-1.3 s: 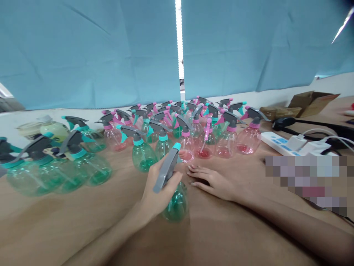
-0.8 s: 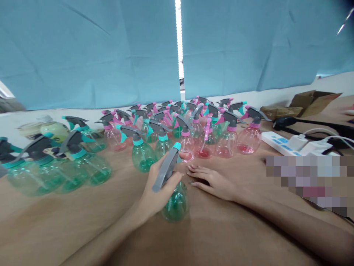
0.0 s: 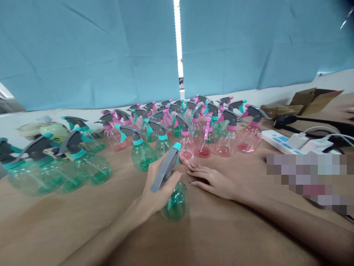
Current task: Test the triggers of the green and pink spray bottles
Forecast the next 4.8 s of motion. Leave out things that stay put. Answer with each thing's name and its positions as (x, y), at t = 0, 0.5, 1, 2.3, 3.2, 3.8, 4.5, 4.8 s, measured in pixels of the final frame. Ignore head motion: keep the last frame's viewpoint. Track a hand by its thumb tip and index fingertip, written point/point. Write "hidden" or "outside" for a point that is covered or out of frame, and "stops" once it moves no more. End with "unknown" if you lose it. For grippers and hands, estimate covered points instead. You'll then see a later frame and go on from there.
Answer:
left hand: (177, 170)/(182, 167) (178, 169)/(182, 170) (179, 169)/(184, 161) (176, 169)/(179, 171) (178, 171)/(177, 170) (178, 169)/(178, 171) (178, 171)/(182, 158) (180, 171)/(185, 154)

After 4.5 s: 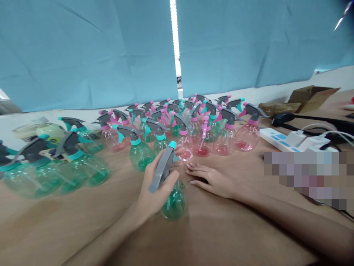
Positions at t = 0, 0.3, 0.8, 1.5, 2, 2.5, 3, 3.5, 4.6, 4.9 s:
left hand: (176, 171)/(180, 158) (178, 171)/(182, 154) (175, 171)/(180, 165) (176, 169)/(182, 158) (178, 167)/(183, 158) (179, 167)/(182, 157) (174, 171)/(181, 162) (175, 169)/(179, 166) (178, 168)/(181, 159) (178, 167)/(181, 156)

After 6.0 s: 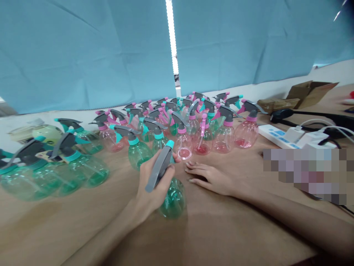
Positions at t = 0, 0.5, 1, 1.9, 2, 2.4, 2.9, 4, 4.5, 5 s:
green spray bottle with grey and teal trigger: (169, 187) (169, 187) (170, 186) (170, 186) (170, 186) (170, 186) (170, 187) (118, 190) (111, 163) (116, 158)
left hand: (171, 165)/(178, 161) (172, 165)/(175, 166) (173, 164)/(178, 158) (176, 165)/(178, 156) (175, 165)/(178, 156) (174, 166)/(178, 158) (175, 165)/(178, 157) (119, 169)/(121, 159) (106, 146)/(105, 153) (114, 139)/(116, 143)
right hand: (191, 183)/(183, 171) (191, 183)/(183, 171) (191, 182)/(183, 170) (191, 183)/(183, 171) (191, 183)/(183, 171) (191, 183)/(183, 171) (191, 183)/(183, 171) (179, 195)/(171, 188) (143, 165)/(144, 153) (129, 157)/(139, 138)

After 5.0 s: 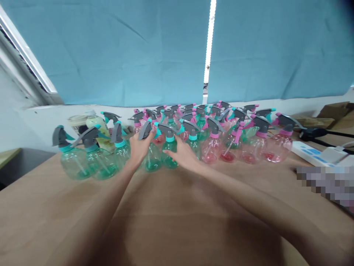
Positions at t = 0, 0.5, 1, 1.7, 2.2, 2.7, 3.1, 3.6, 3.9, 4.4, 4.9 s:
green spray bottle with grey and teal trigger: (170, 148) (172, 159) (197, 188) (212, 188) (206, 178) (205, 179) (205, 179) (205, 178) (204, 177) (205, 176) (199, 172)
left hand: (154, 132)/(152, 137) (145, 159)/(137, 145) (214, 169)/(205, 153) (219, 169)/(222, 167) (214, 161)/(217, 153) (216, 161)/(218, 156) (211, 163)/(216, 157) (212, 163)/(216, 161) (213, 161)/(217, 153) (214, 161)/(218, 154) (205, 158)/(211, 146)
right hand: (165, 150)/(173, 135) (162, 162)/(176, 148) (186, 225)/(198, 179) (222, 183)/(216, 175) (221, 190)/(213, 176) (223, 191)/(213, 177) stops

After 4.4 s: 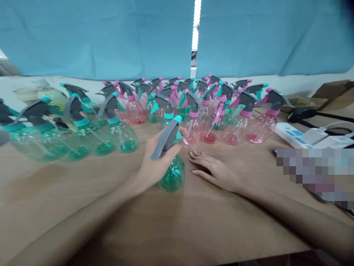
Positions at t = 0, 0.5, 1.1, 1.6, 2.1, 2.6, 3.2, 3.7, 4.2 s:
green spray bottle with grey and teal trigger: (170, 160) (166, 156) stops
left hand: (180, 144)/(185, 137) (172, 141)/(179, 128) (171, 141)/(180, 127) (170, 141)/(177, 133) (171, 139)/(175, 138) (172, 138)/(177, 129) (172, 138)/(177, 128) (172, 140)/(177, 128) (170, 141)/(176, 137)

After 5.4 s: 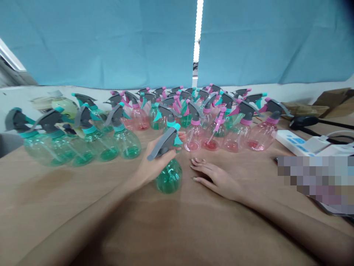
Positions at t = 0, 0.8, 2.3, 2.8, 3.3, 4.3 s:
green spray bottle with grey and teal trigger: (168, 164) (168, 165) (168, 164) (167, 164) (167, 165) (145, 152)
left hand: (176, 150)/(179, 145) (174, 151)/(182, 146) (175, 149)/(182, 137) (172, 149)/(180, 142) (172, 148)/(178, 142) (115, 155)/(121, 150)
right hand: (197, 180)/(189, 168) (196, 181)/(189, 168) (196, 181)/(189, 167) (196, 181)/(189, 167) (196, 181)/(189, 168) (135, 162)/(147, 140)

